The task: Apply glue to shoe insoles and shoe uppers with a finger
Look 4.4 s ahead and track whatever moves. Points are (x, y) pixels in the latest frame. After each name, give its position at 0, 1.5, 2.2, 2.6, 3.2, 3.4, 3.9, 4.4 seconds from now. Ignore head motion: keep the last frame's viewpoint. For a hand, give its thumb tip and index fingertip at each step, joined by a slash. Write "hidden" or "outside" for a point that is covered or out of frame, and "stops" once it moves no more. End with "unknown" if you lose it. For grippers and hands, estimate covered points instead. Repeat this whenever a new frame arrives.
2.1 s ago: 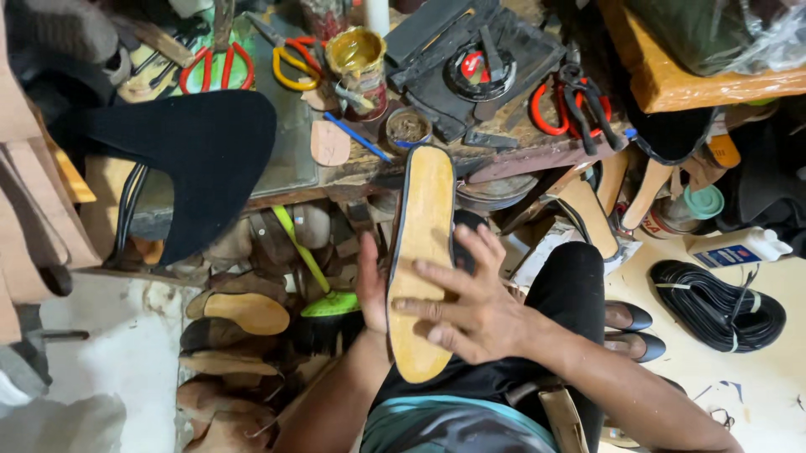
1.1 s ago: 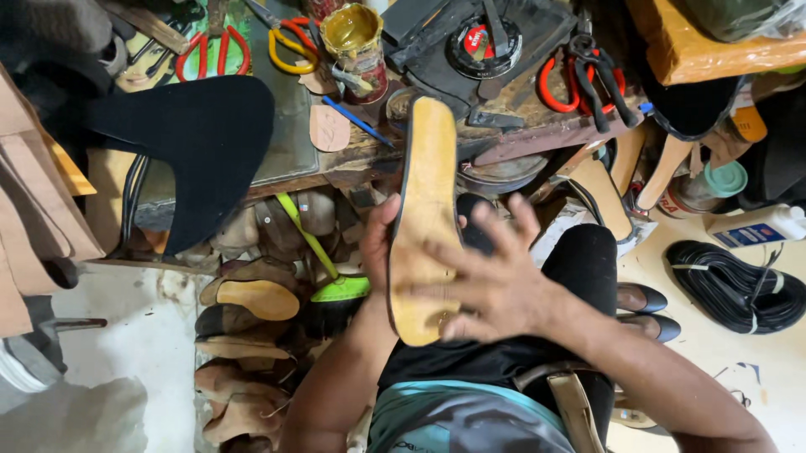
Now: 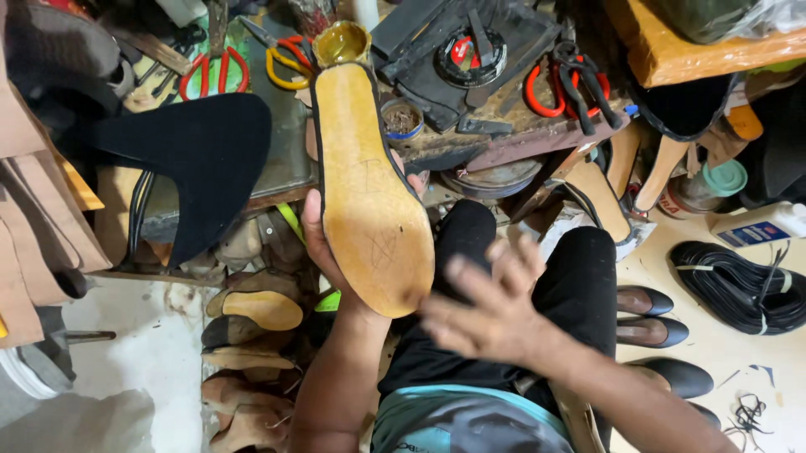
tan insole on a shoe last: (369, 195) (426, 259) (424, 264) (381, 250) (308, 368) (267, 365) (232, 345) (220, 343)
left hand: (312, 195)/(370, 149) (382, 267)/(428, 234) (393, 269)/(450, 258) (347, 248)/(396, 231) (282, 364)/(301, 359) (250, 369)/(261, 366) (225, 362)/(222, 365) (256, 381)/(222, 401)
right hand: (426, 316)/(416, 279) (461, 246)/(454, 200) (479, 240)/(420, 230) (416, 319)/(379, 324) (488, 307)/(489, 286) (472, 321)/(473, 295) (457, 312)/(455, 291) (465, 304)/(468, 280)

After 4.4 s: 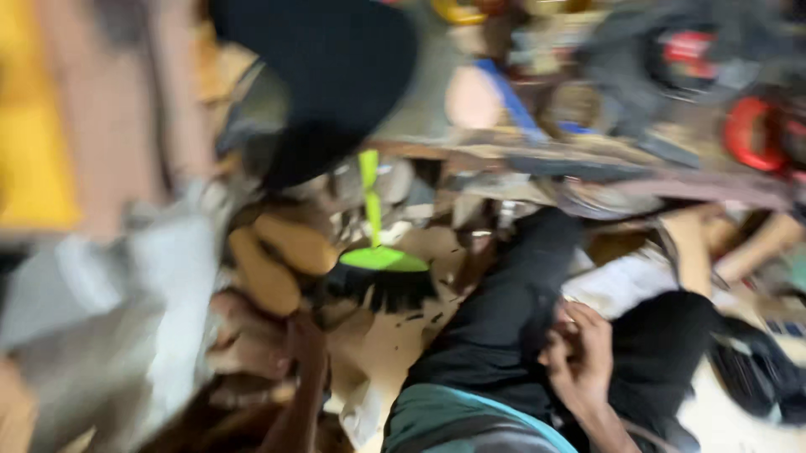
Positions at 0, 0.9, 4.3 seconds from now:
left hand: (289, 321)/(252, 331) (441, 265)/(441, 266) (726, 440)/(736, 444)
right hand: (560, 333)/(573, 309) (670, 393)/(699, 367) outside

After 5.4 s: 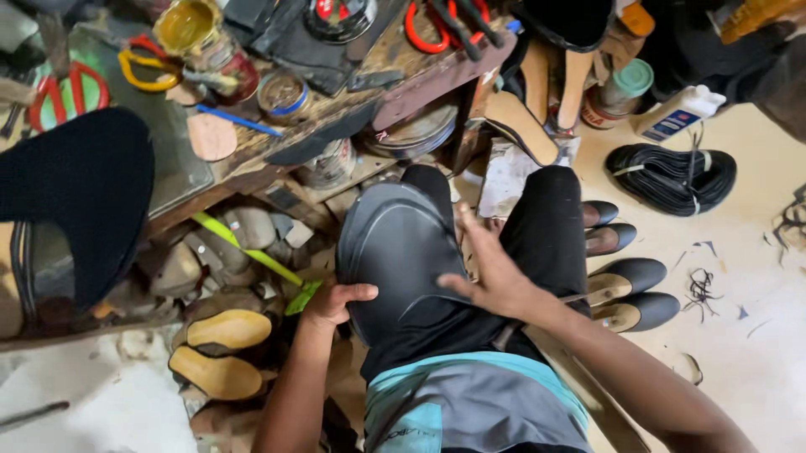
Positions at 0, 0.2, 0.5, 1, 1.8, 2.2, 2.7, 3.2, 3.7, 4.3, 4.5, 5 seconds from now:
stack of black shoe uppers: (398, 258) (382, 258) (393, 253) (392, 241) (399, 245) (403, 240) (398, 236) (404, 233) (408, 243) (385, 247) (368, 246) (385, 233)
black leather shoe upper: hidden hidden hidden hidden hidden hidden hidden hidden hidden (556, 183) (561, 197) (570, 210)
left hand: (375, 294)/(375, 270) (336, 267)/(357, 256) (330, 246)/(352, 243) (345, 251)/(360, 249) (331, 249)/(350, 237) (326, 232)/(353, 230) (344, 243)/(347, 232) (352, 246)/(360, 240) (357, 275)/(365, 263) (361, 277)/(369, 264) (333, 270)/(357, 255) (340, 246)/(379, 243)
right hand: (444, 277)/(467, 206) (411, 296)/(429, 219) (448, 253)/(485, 183) (618, 181)/(701, 118) (457, 237)/(490, 174) (468, 228)/(499, 153) (447, 235)/(474, 166) (452, 223)/(484, 162) (444, 231)/(475, 168) (596, 176)/(656, 114) (609, 199)/(652, 153) (621, 186)/(675, 139)

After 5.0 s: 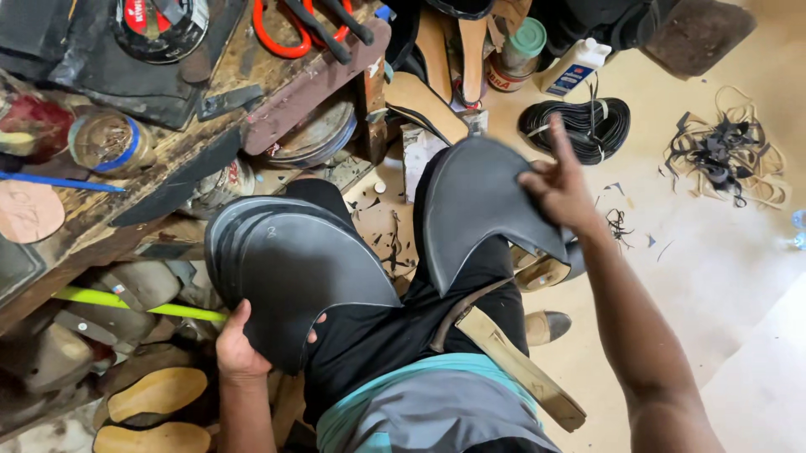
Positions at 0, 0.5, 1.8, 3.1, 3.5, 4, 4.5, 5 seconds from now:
stack of black shoe uppers: (296, 271) (346, 268) (372, 244) (338, 305) (328, 347) outside outside outside
black leather shoe upper: (485, 199) (467, 206) stops
left hand: (246, 302)/(292, 282) (291, 304)/(290, 272) (333, 286)/(339, 249) (298, 377)/(331, 325) (358, 393)/(352, 323) outside outside outside
right hand: (526, 171)/(566, 116) (471, 220)/(503, 151) (420, 287)/(455, 188) (403, 264)/(423, 152) (376, 286)/(375, 152) (407, 258)/(409, 180) (396, 270)/(399, 196) (381, 294)/(382, 225)

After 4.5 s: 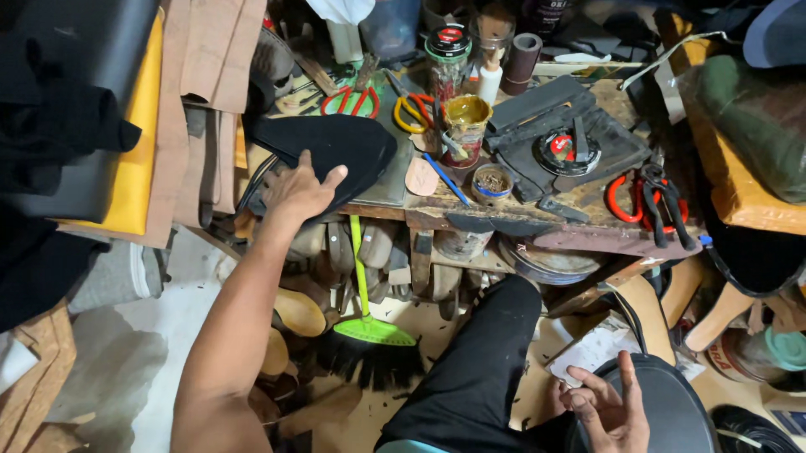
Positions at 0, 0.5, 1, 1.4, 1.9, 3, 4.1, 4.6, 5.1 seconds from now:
stack of black shoe uppers: (330, 154) (320, 161) (405, 278) (470, 396) (480, 382) (303, 165) (304, 175) stops
stack of black shoe uppers: (304, 184) (292, 192) (342, 237) (458, 382) (473, 364) hidden hidden hidden hidden
black leather shoe upper: (667, 403) (667, 403) (667, 403) (667, 403) (667, 403) (667, 403) (641, 409) (661, 407) (486, 364)
left hand: (339, 168)/(306, 151) (320, 174)/(287, 145) (397, 345)/(358, 277) (466, 405)/(420, 409) (478, 387)/(465, 386) (284, 136)/(259, 129) (463, 298)/(478, 267) (597, 411)/(587, 396) (441, 386)/(439, 320)
right hand: (581, 397)/(627, 352) (550, 402)/(596, 358) (581, 411)/(628, 320) (511, 395)/(588, 337) (515, 395)/(602, 339) (537, 388)/(592, 343) (665, 432)/(750, 408) (709, 447)/outside (533, 384)/(579, 340)

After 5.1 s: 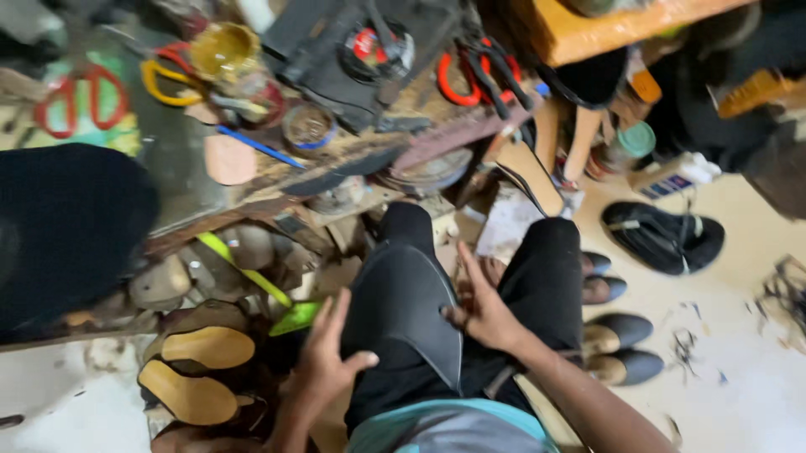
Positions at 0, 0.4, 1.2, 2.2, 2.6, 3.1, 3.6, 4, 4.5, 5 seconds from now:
black leather shoe upper: (401, 308) (386, 308) (387, 299) (277, 302) (327, 323) (385, 360) (399, 375) (401, 373) (411, 374) (407, 365)
left hand: (368, 354)/(338, 292) (400, 347)/(397, 285) (396, 343)/(397, 288) (257, 316)/(267, 349) (281, 292)/(253, 280) (378, 308)/(366, 247) (397, 321)/(383, 253) (392, 321)/(379, 259) (402, 325)/(391, 256) (392, 309)/(389, 256)
right hand: (447, 304)/(470, 242) (402, 236)/(399, 151) (62, 13)/(169, 27) (181, 25)/(236, 72) (220, 53)/(271, 97) (426, 263)/(371, 228) (454, 282)/(396, 228) (475, 262)/(416, 264) (469, 292)/(406, 256) (504, 298)/(451, 282)

